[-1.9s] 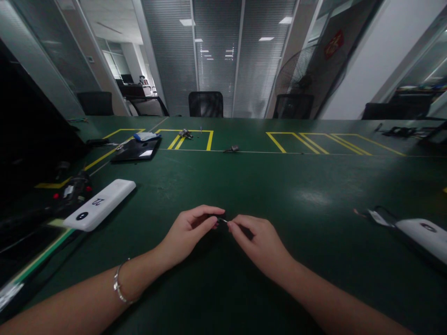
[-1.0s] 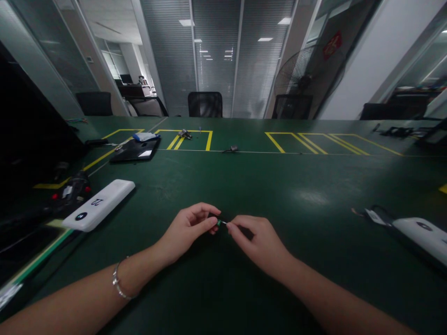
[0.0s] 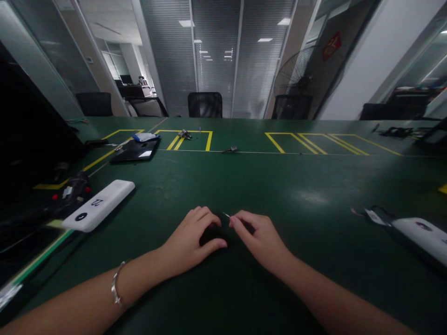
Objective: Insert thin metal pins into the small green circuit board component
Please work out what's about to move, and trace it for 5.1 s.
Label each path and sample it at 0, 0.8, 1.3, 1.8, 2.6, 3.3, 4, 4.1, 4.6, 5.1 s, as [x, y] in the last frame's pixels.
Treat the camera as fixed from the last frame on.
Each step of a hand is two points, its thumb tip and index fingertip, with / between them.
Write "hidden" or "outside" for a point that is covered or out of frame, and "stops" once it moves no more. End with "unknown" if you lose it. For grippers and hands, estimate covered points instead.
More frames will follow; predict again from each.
small dark-handled screwdriver: [239, 221] [238, 225] [236, 226] [236, 228] [237, 229] [239, 224] [234, 234] [234, 235] [237, 228] [237, 236]
small green circuit board: hidden hidden [213, 218] [214, 222] [216, 225] [221, 231] [226, 237] [226, 237] [225, 234] [224, 230]
small black plastic housing: [211, 234] [212, 215] [215, 220] [215, 224] [216, 227] [217, 238] [212, 239] [212, 238] [216, 221] [220, 229]
left hand: [227, 244]/[223, 230] [209, 204]/[219, 206] [217, 224]/[223, 215] [217, 229]/[224, 219] [219, 232]/[225, 221] [219, 234]/[223, 244] [226, 267]/[217, 233] [225, 262]/[219, 233] [217, 230]/[220, 210] [227, 247]/[226, 222]
right hand: [232, 219]/[230, 230] [231, 223]/[228, 232] [230, 225]/[226, 233] [228, 228]/[232, 241] [229, 229]/[232, 244] [231, 222]/[229, 234] [230, 245]/[220, 229] [232, 247]/[219, 229] [231, 234]/[226, 214] [227, 239]/[223, 222]

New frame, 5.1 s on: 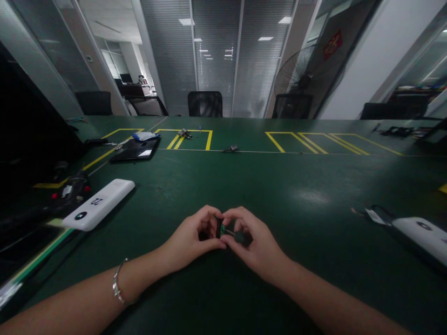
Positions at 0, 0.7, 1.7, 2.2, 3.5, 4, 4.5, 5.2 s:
small dark-handled screwdriver: [236, 235] [235, 236] [242, 226] [238, 223] [236, 233] [236, 228] stops
small green circuit board: [223, 230] [222, 230] [219, 229] [214, 216] [213, 225] [210, 214] [212, 215] [213, 218]
small black plastic housing: [219, 228] [219, 229] [220, 230] [213, 217] [213, 226] [211, 216] [219, 229] [214, 220]
left hand: [226, 247]/[226, 222] [227, 248]/[230, 220] [222, 236]/[228, 222] [216, 222]/[214, 213] [220, 235]/[226, 225] [217, 225]/[222, 209] [223, 240]/[231, 218] [215, 224]/[221, 216]
right hand: [226, 239]/[222, 221] [226, 239]/[222, 223] [231, 228]/[228, 215] [232, 222]/[226, 228] [227, 232]/[224, 242] [228, 227]/[227, 236] stops

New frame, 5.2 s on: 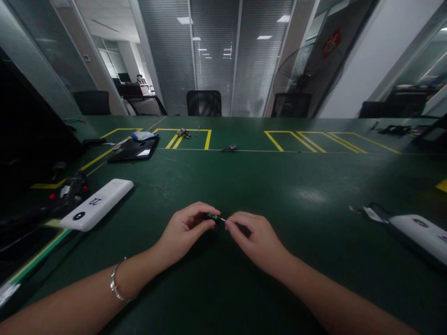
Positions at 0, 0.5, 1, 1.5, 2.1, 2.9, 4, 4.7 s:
small dark-handled screwdriver: [235, 225] [235, 228] [235, 228] [236, 224] [237, 225] [232, 234] [244, 214] [243, 213]
small green circuit board: [212, 217] [213, 219] [213, 219] hidden hidden [227, 238] [227, 223] [224, 220]
small black plastic housing: [213, 219] [214, 220] [214, 221] [214, 221] [214, 237] [207, 225] [217, 219] [219, 222]
left hand: [214, 223]/[220, 215] [215, 226]/[220, 217] [216, 226]/[220, 217] [215, 221]/[221, 218] [222, 241]/[231, 241] [213, 233]/[223, 216] [218, 231]/[224, 209] [220, 237]/[224, 213]
right hand: [228, 225]/[225, 233] [228, 227]/[226, 237] [227, 226]/[225, 236] [228, 223]/[226, 234] [228, 222]/[227, 235] [229, 251]/[218, 229] [229, 220]/[227, 218] [228, 218]/[227, 218]

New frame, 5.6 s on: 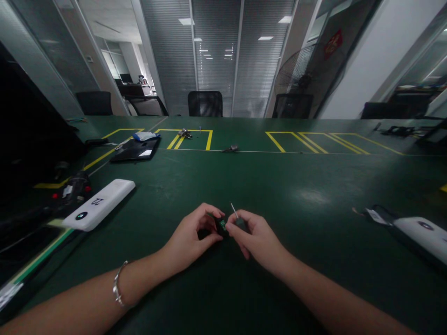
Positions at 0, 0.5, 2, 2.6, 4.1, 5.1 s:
small green circuit board: [223, 224] [224, 225] hidden hidden [211, 213] [212, 215]
small black plastic housing: [219, 226] [219, 228] [219, 227] [220, 227] [213, 217] [214, 218]
left hand: [222, 239]/[223, 220] [222, 240]/[225, 225] [221, 238]/[233, 219] [222, 239]/[235, 222] [216, 218]/[222, 207] [217, 221]/[222, 213]
right hand: [225, 224]/[227, 228] [223, 227]/[228, 231] [226, 231]/[224, 218] [227, 235]/[228, 220] [230, 227]/[216, 211] [231, 230]/[215, 215]

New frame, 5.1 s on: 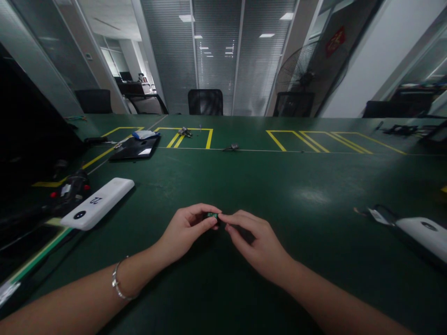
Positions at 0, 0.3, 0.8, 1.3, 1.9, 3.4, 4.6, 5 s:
small dark-handled screwdriver: [239, 230] [239, 227] [240, 228] [239, 226] [239, 230] [239, 223] [270, 267] [230, 239]
small green circuit board: [212, 215] [209, 211] [214, 214] [218, 224] [211, 213] [274, 320] hidden [212, 239]
small black plastic housing: [214, 218] [212, 212] [216, 215] [218, 219] [212, 215] [217, 215] [206, 235] [207, 242]
left hand: [217, 221]/[222, 213] [215, 214]/[218, 206] [214, 213]/[222, 206] [219, 222]/[224, 212] [210, 208]/[212, 203] [215, 212]/[218, 210] [207, 237]/[213, 225] [208, 253]/[212, 235]
right hand: [231, 230]/[216, 215] [232, 229]/[216, 213] [230, 228]/[218, 215] [232, 226]/[219, 212] [230, 231]/[216, 217] [230, 224]/[221, 217] [252, 272]/[255, 270] [213, 246]/[220, 239]

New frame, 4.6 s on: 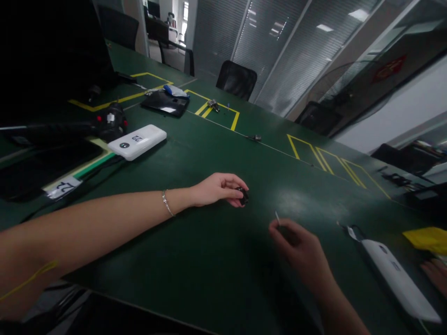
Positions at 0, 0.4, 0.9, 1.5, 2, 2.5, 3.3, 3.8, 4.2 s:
small dark-handled screwdriver: [283, 230] [265, 203] [259, 200] [257, 193] [255, 193] [255, 193] [252, 193] stops
small green circuit board: hidden [249, 199] [246, 198] [244, 189] [242, 191] stops
small black plastic housing: [242, 195] [242, 200] [242, 197] [243, 185] [241, 188] [241, 189] stops
left hand: [244, 197]/[250, 190] [242, 207]/[247, 197] [243, 205]/[247, 192] [242, 191]/[252, 180] [240, 191]/[247, 186] [239, 195]/[248, 186] [238, 194]/[247, 183] [236, 196]/[246, 178] [235, 196]/[245, 183]
right hand: [269, 229]/[268, 230] [251, 203]/[253, 202] [246, 201]/[249, 201] [246, 194]/[247, 189] [244, 195]/[245, 190] [245, 193]/[246, 191] [242, 193]/[245, 189] [240, 198]/[244, 188] [240, 197]/[245, 187]

